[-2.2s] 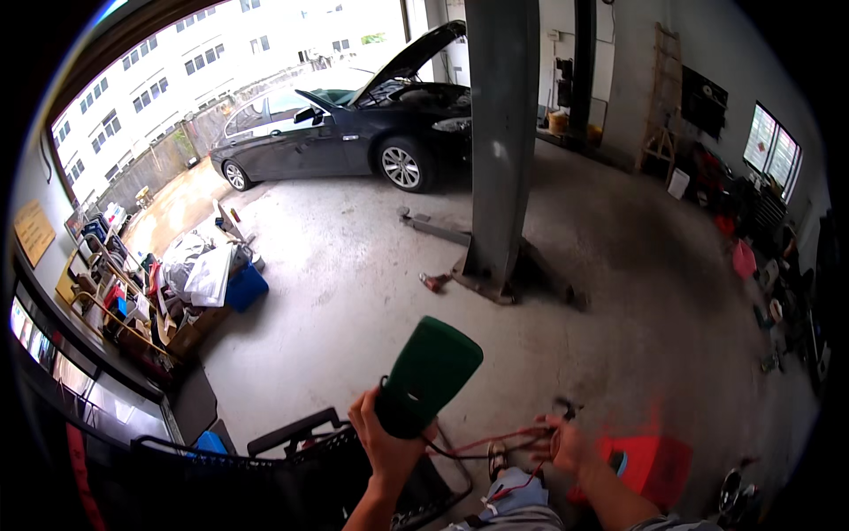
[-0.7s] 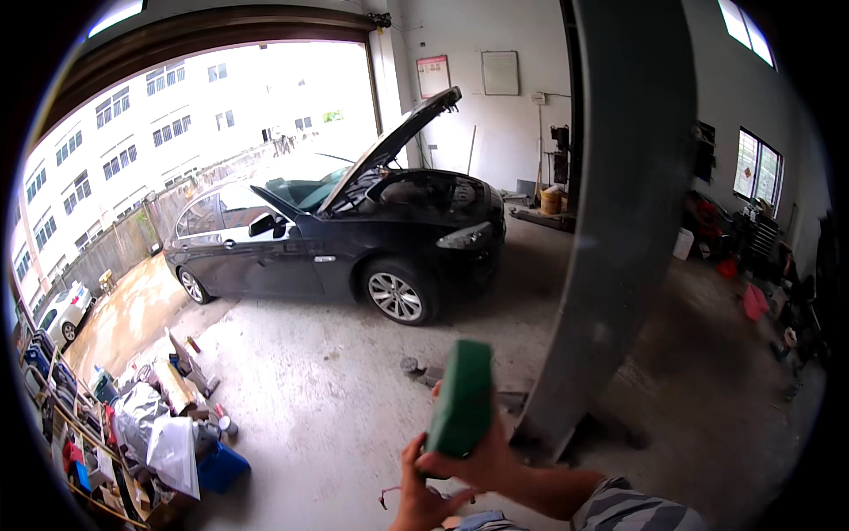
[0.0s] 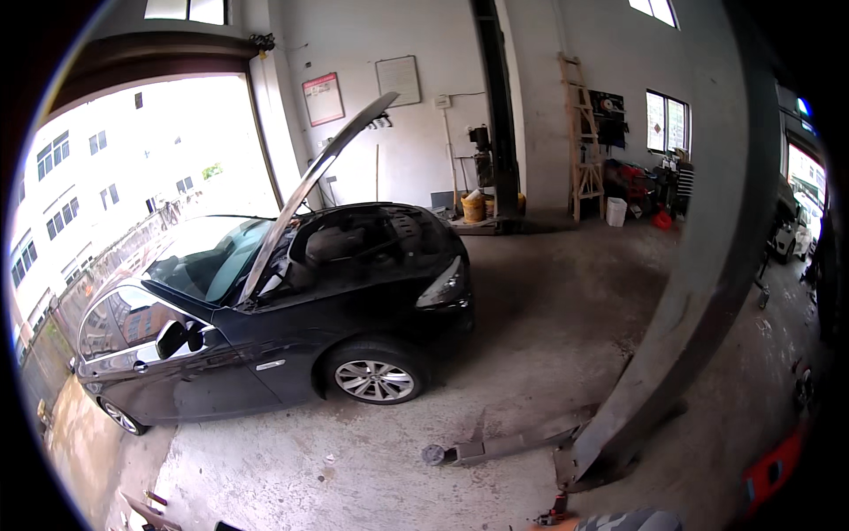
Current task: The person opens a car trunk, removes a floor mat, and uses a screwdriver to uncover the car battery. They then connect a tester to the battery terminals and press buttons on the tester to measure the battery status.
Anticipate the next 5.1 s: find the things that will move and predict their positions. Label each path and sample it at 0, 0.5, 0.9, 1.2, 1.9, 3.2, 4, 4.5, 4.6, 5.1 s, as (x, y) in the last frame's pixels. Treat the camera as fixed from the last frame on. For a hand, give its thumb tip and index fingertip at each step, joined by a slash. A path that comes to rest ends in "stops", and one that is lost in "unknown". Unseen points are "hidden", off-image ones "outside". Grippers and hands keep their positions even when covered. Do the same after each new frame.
green battery tester with leads: (300, 529) (188, 446) (143, 441) (112, 415) (65, 397) (61, 417) hidden hidden hidden hidden
black car trunk lid: hidden hidden hidden (77, 351) (77, 351) (77, 351) (77, 351) (112, 333) (112, 333) (104, 332)
left hand: outside (210, 460)/(210, 457) (158, 437)/(159, 437) (121, 411)/(126, 410) (68, 394)/(73, 394) (63, 416)/(65, 415) (76, 418)/(77, 418) (83, 380)/(83, 382) (84, 370)/(84, 372) (100, 333)/(99, 335)
right hand: (515, 492)/(521, 490) (333, 462)/(339, 464) (250, 433)/(255, 436) (244, 418)/(248, 421) (106, 423)/(112, 436) (64, 406)/(62, 408) (63, 353)/(62, 352) (100, 345)/(101, 346) stops

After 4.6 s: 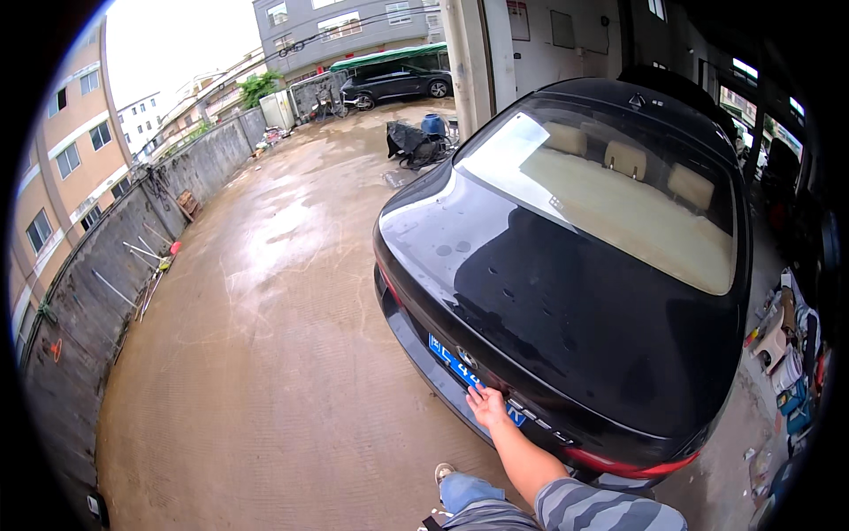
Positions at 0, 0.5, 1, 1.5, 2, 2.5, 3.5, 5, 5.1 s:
green battery tester with leads: hidden hidden hidden hidden (324, 356) (345, 330) (329, 318) stops
black car trunk lid: (524, 305) (516, 316) (510, 300) (521, 233) (521, 233) (521, 233) (527, 74) hidden hidden
left hand: outside (273, 412)/(279, 419) (295, 374)/(295, 382) (302, 375)/(304, 384) (323, 362)/(326, 371) (333, 345)/(338, 348) (310, 331)/(317, 333) stops
right hand: (480, 388)/(476, 383) (475, 381)/(481, 377) (504, 398)/(496, 376) (419, 392)/(427, 397) (397, 448)/(386, 463) (464, 352)/(468, 349) (429, 65)/(435, 23) unknown

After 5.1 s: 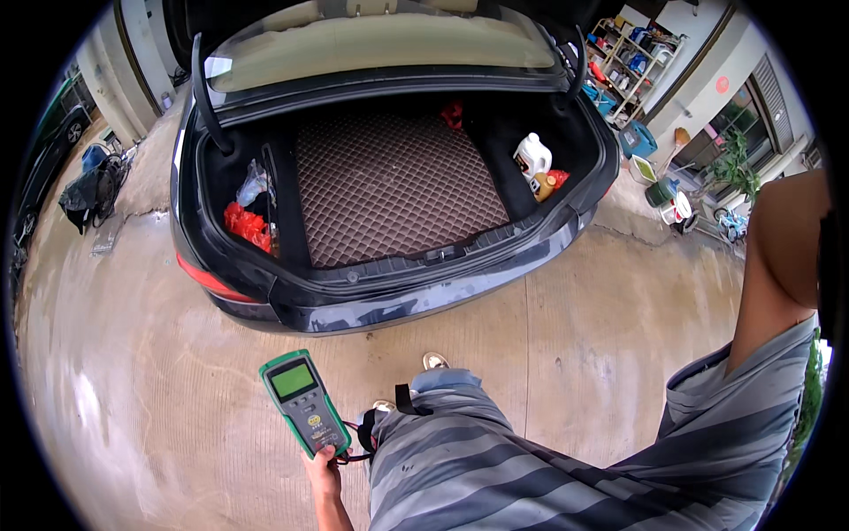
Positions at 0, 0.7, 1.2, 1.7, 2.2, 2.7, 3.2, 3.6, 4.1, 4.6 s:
green battery tester with leads: (306, 405) (397, 304) (428, 286) (400, 276) (409, 277) (325, 229) (235, 225) (260, 220) (273, 214) (273, 214)
brown quilted trunk mat: (395, 190) (395, 190) (410, 192) (417, 136) (411, 191) (393, 187) (380, 143) (384, 154) (390, 152) (410, 163)
left hand: (327, 447)/(326, 430) (411, 342)/(404, 342) (444, 317)/(440, 323) (423, 308)/(417, 313) (429, 307)/(414, 310) (334, 259)/(312, 257) (242, 249)/(214, 241) (267, 252)/(250, 227) (332, 263)/(327, 279) (380, 159)/(384, 169)
right hand: (731, 180)/outside (464, 206)/(454, 191) (454, 254)/(446, 244) (473, 116)/(478, 112) (438, 249)/(440, 241) (420, 241)/(418, 238) (434, 139)/(417, 167) (431, 150)/(419, 173) (428, 151)/(418, 172) (429, 205)/(428, 200)

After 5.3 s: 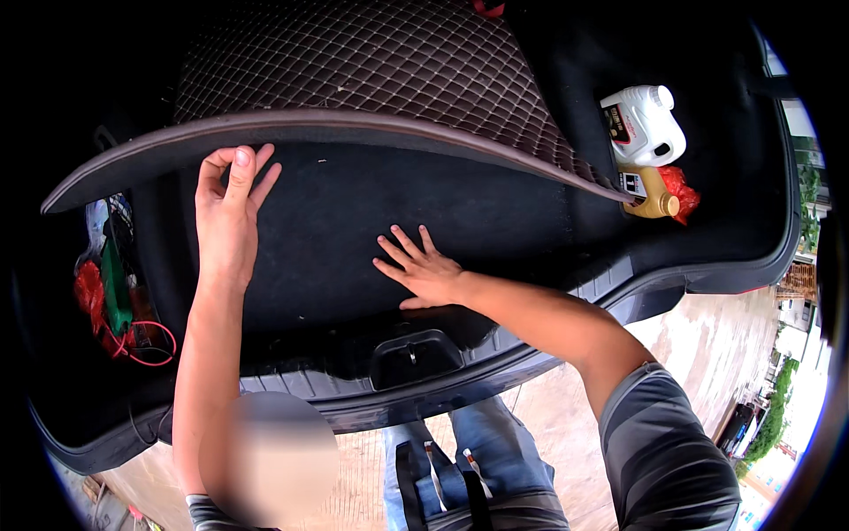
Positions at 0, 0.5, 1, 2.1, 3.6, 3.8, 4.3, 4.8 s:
brown quilted trunk mat: (352, 93) (345, 169) (347, 175) (368, 45) (377, 155) stops
left hand: (241, 145)/(251, 149) (202, 259)/(217, 244) (220, 254)/(237, 240) (182, 104)/(213, 100) unknown
right hand: (404, 308)/(377, 261) (412, 306)/(379, 277) (396, 307)/(386, 279) (406, 267)/(411, 293) (414, 252)/(400, 261) (412, 250)/(398, 257) (421, 247)/(404, 247) (427, 240)/(407, 233)

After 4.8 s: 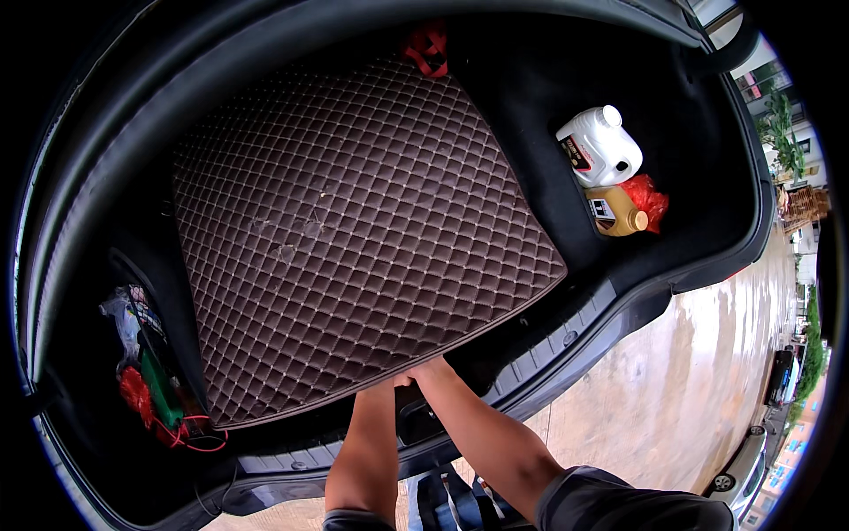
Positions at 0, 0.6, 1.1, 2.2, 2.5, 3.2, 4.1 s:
brown quilted trunk mat: (361, 239) (352, 233) (336, 243) (387, 199) (387, 199) hidden hidden
right hand: (423, 311)/(405, 308) (446, 296)/(448, 280) (509, 321)/(488, 310) (694, 341)/(690, 337) (707, 270)/(702, 266) (671, 107)/(668, 106) (601, 14)/(601, 16)

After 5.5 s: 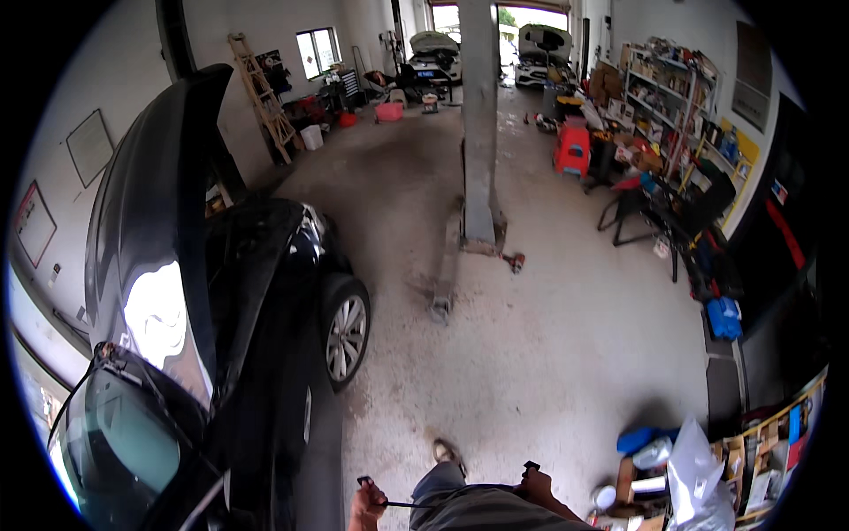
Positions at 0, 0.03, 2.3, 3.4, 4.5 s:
left hand: (361, 478)/(369, 482) (359, 460)/(367, 465) (331, 139)/(332, 142) (333, 107)/(334, 109) (351, 76)/(351, 76)
right hand: (514, 480)/(522, 480) (514, 464)/(518, 468) (400, 138)/(399, 139) (377, 113)/(377, 112) (368, 89)/(369, 91)

